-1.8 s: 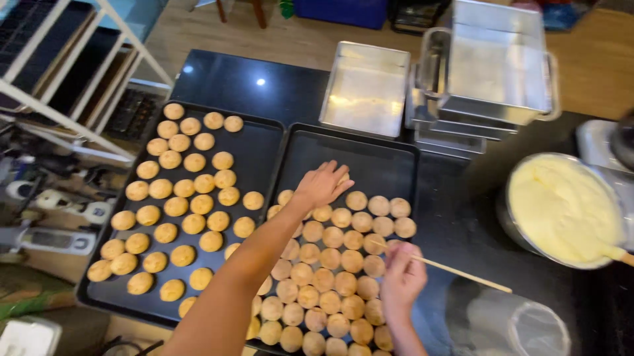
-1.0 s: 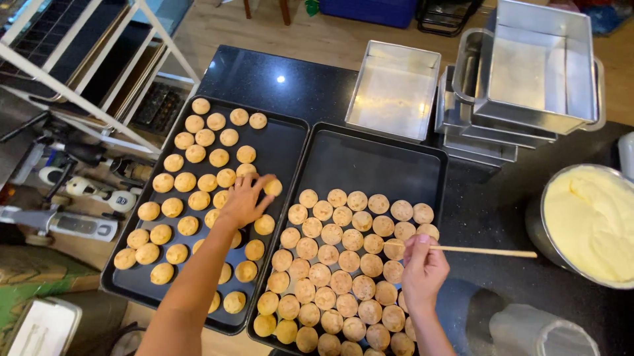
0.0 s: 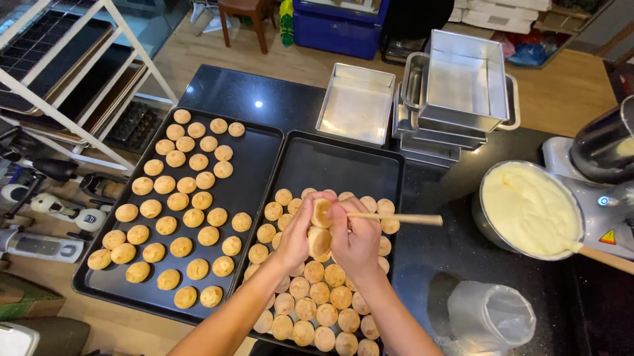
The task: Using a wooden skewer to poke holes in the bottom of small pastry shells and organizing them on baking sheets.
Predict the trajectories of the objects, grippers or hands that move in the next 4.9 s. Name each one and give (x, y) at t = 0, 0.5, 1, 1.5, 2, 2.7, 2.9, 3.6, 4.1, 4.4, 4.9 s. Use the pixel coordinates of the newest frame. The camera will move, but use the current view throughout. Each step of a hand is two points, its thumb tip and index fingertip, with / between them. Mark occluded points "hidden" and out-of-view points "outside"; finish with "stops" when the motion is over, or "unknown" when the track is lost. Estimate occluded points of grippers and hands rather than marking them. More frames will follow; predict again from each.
wooden skewer: (386, 217) (413, 230) (416, 237) (400, 217) (405, 238) (393, 204) (387, 194) (402, 192) (410, 206) (404, 214) (401, 188)
round pastry shell: (319, 242) (337, 244) (340, 232) (337, 235) (310, 206) (285, 179) stops
round pastry shell: (322, 213) (339, 214) (343, 205) (337, 209) (310, 167) (301, 178) stops
round pastry shell: (223, 169) (223, 169) (223, 169) (223, 169) (223, 169) (223, 159) (240, 169) (323, 221) (336, 231) (338, 237) (344, 242)
round pastry shell: (224, 153) (224, 153) (224, 153) (224, 153) (224, 153) (231, 145) (247, 152) (328, 190) (343, 201) (348, 209) (350, 213)
left hand: (306, 199)/(334, 199) (322, 203)/(347, 202) (323, 193)/(350, 192) (322, 199)/(341, 194) (317, 170)/(310, 155) (247, 155)/(233, 140) (255, 150)/(248, 144) (310, 180)/(335, 180) (329, 188)/(355, 190) (333, 190)/(357, 196) (343, 198)/(363, 200)
right hand: (336, 206)/(332, 214) (365, 210)/(354, 222) (380, 231)/(370, 236) (355, 223)/(349, 238) (366, 219)/(359, 226) (357, 195)/(350, 206) (349, 188)/(341, 199) (355, 178)/(347, 191) (361, 195)/(355, 205) (361, 200)/(356, 211) (367, 197)/(361, 203)

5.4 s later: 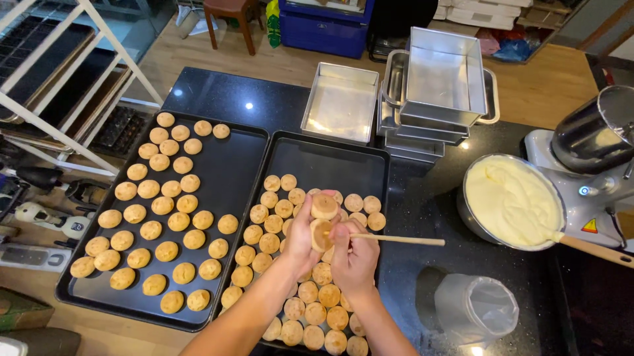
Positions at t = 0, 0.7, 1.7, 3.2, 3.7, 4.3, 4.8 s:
wooden skewer: (386, 238) (386, 214) (396, 209) (373, 221) (395, 234) (377, 262) (389, 239)
round pastry shell: (321, 234) (337, 239) (300, 180) stops
round pastry shell: (324, 206) (339, 213) (318, 180) stops
round pastry shell: (193, 146) (193, 146) (193, 146) (310, 242) (331, 252) (330, 234) (347, 230)
round pastry shell: (203, 128) (203, 128) (203, 128) (314, 213) (338, 223) (330, 207) (349, 205)
left hand: (308, 196)/(334, 195) (324, 199)/(344, 201) (238, 137)/(227, 118) (302, 206)/(325, 198) (327, 215)/(349, 211) (313, 203)/(335, 197) (336, 198)/(351, 195)
right hand: (339, 225)/(335, 238) (351, 221)/(347, 237) (374, 198)/(361, 208) (331, 206)/(325, 215) (354, 220)/(350, 233) (341, 241)/(337, 244) (357, 224)/(353, 232)

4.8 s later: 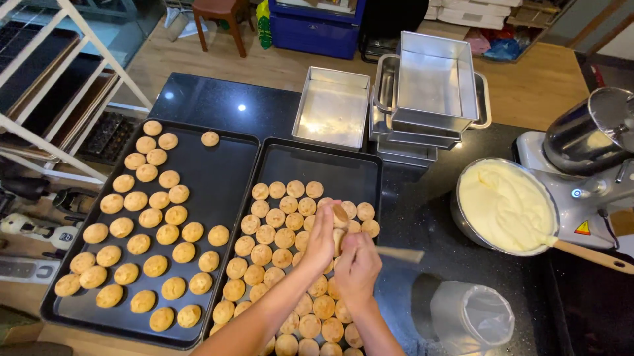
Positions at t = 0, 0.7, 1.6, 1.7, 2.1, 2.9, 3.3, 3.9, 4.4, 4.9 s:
wooden skewer: (381, 251) (422, 248) (377, 189) (376, 189) (402, 198) (412, 244) (415, 239) (444, 251) (404, 282) (389, 273)
round pastry shell: (338, 240) hidden (323, 189) stops
round pastry shell: (339, 215) (338, 188) stops
round pastry shell: (167, 141) (167, 141) (231, 175) (241, 180) (288, 205) (335, 265) (336, 275) (331, 262) (336, 263) (336, 265)
round pastry shell: (210, 138) (210, 138) (210, 144) (215, 148) (292, 177) (344, 236) (347, 247) (335, 235) (332, 237) (338, 240)
left hand: (324, 209)/(340, 204) (334, 183)/(333, 169) (220, 147)/(206, 139) (225, 151)/(213, 145) (276, 168)/(300, 168) (327, 218)/(354, 219) (333, 226)/(359, 229) (321, 221)/(350, 224) (317, 226)/(338, 222) (321, 224)/(341, 226)
right hand: (347, 237)/(343, 245) (387, 229)/(375, 238) (347, 187)/(338, 199) (344, 189)/(336, 203) (339, 176)/(331, 189) (366, 233)/(357, 244) (359, 236)/(353, 246) (392, 240)/(378, 251) (358, 261)/(351, 270) (354, 264)/(350, 275)

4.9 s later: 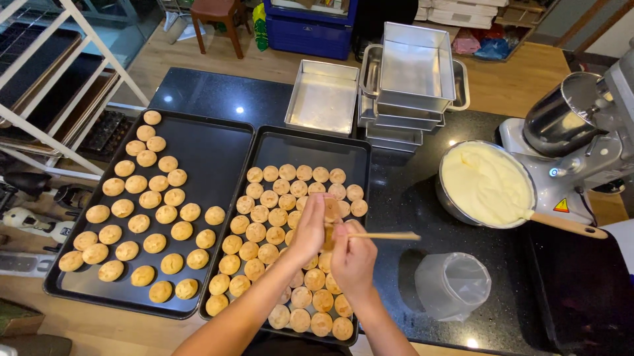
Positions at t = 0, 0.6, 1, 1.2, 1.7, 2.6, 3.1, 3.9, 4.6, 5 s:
wooden skewer: (374, 235) (427, 267) (452, 290) (451, 277) (341, 172) (326, 169) (335, 190) (351, 226) (348, 193) (359, 190)
round pastry shell: (329, 237) (342, 203) (349, 187) (352, 178) stops
round pastry shell: (330, 210) hidden hidden hidden (353, 163) stops
round pastry shell: (174, 197) (174, 197) (174, 197) (174, 197) (195, 200) (241, 206) (273, 227) (289, 223) (297, 210) (275, 184)
round pastry shell: (176, 177) (176, 177) (176, 177) (176, 177) (195, 178) (242, 181) (273, 197) (290, 194) (298, 187) (276, 147)
left hand: (316, 196)/(334, 200) (362, 178)/(361, 173) (388, 169)/(378, 160) (378, 162)/(370, 149) (197, 174)/(174, 160) (221, 169)/(244, 165) (260, 187)/(283, 183) (272, 186)/(297, 180) (287, 178)/(302, 178) (282, 150)/(279, 140)
right hand: (343, 227)/(339, 239) (402, 243)/(386, 245) (423, 262)/(407, 265) (423, 252)/(406, 257) (316, 171)/(308, 183) (283, 165)/(275, 179) (278, 194)/(277, 199) (301, 213)/(295, 225) (307, 202)/(303, 209) (328, 188)/(319, 200)

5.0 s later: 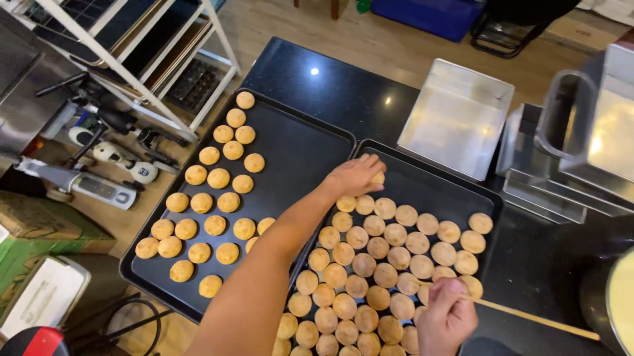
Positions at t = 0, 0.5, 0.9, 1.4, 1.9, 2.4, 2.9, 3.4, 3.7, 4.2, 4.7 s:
wooden skewer: (507, 310) (480, 270) (470, 264) (488, 342) (525, 322) outside outside outside (491, 319) (461, 242) (451, 233)
round pastry shell: (370, 233) (344, 181) stops
round pastry shell: (376, 178) (364, 183) stops
round pastry shell: (243, 184) (272, 214) (306, 249) (375, 319) (396, 336) (403, 320) (399, 294) (391, 245) (387, 220) (382, 185) (382, 185)
round pastry shell: (255, 163) (284, 189) (318, 218) (388, 278) (411, 295) (415, 282) (400, 263) (421, 196) (402, 193) stops
round pastry shell: (245, 134) (245, 134) (245, 134) (245, 134) (245, 134) (245, 134) (245, 134) (245, 134) (245, 134) (277, 172) (318, 220)
round pastry shell: (233, 150) (233, 150) (233, 150) (233, 150) (233, 150) (233, 150) (233, 150) (233, 150) (233, 150) (254, 145) (318, 196)
left hand: (384, 185)/(382, 169) (273, 165)/(258, 153) (291, 174)/(309, 182) (377, 254)/(410, 271) (408, 278)/(429, 291) (403, 267)/(434, 277) (386, 252)/(408, 256) (430, 202)/(423, 182) (407, 192)/(402, 178) (271, 157)/(266, 132) (305, 175)/(328, 185)
right hand: (453, 281)/(434, 289) (427, 253)/(411, 265) (410, 250)/(395, 260) (419, 297)/(407, 300) (463, 300)/(437, 312) outside (435, 342)/(425, 338) (485, 314)/(467, 310) (485, 301)/(461, 302) (421, 226)/(404, 235) (391, 214)/(376, 222)

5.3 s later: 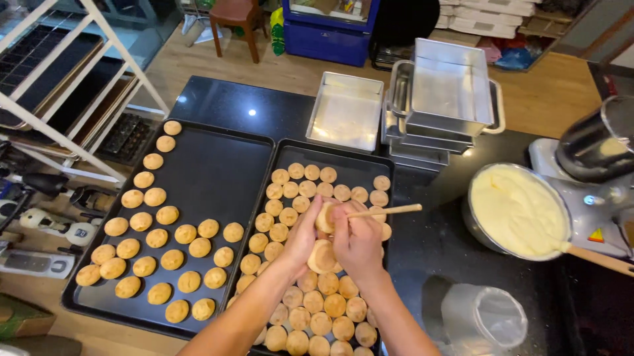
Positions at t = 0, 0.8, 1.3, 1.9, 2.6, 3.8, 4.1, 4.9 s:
wooden skewer: (376, 213) (407, 242) (402, 227) (423, 252) (385, 205) (402, 207) (416, 215) (418, 215)
round pastry shell: (322, 256) (340, 249) (337, 246) hidden hidden hidden hidden hidden
round pastry shell: (326, 218) (338, 214) (332, 217) (325, 179) hidden hidden hidden hidden
round pastry shell: (165, 143) (165, 143) (165, 143) (165, 143) (165, 143) hidden hidden (334, 262)
round pastry shell: (172, 128) (172, 128) (172, 128) (172, 128) (172, 128) hidden hidden (343, 225)
left hand: (316, 198)/(341, 205) (320, 199)/(344, 208) (313, 204)/(334, 207) (323, 173)/(318, 171) (222, 128)/(200, 112) (254, 151)/(239, 137) (258, 155)/(253, 155) (327, 204)/(356, 210)
right hand: (343, 209)/(336, 218) (373, 242)/(364, 250) (359, 233)/(351, 249) (384, 240)/(371, 248) (359, 200)/(349, 211) (362, 207)/(351, 219) (376, 211)/(364, 224) (375, 207)/(366, 219)

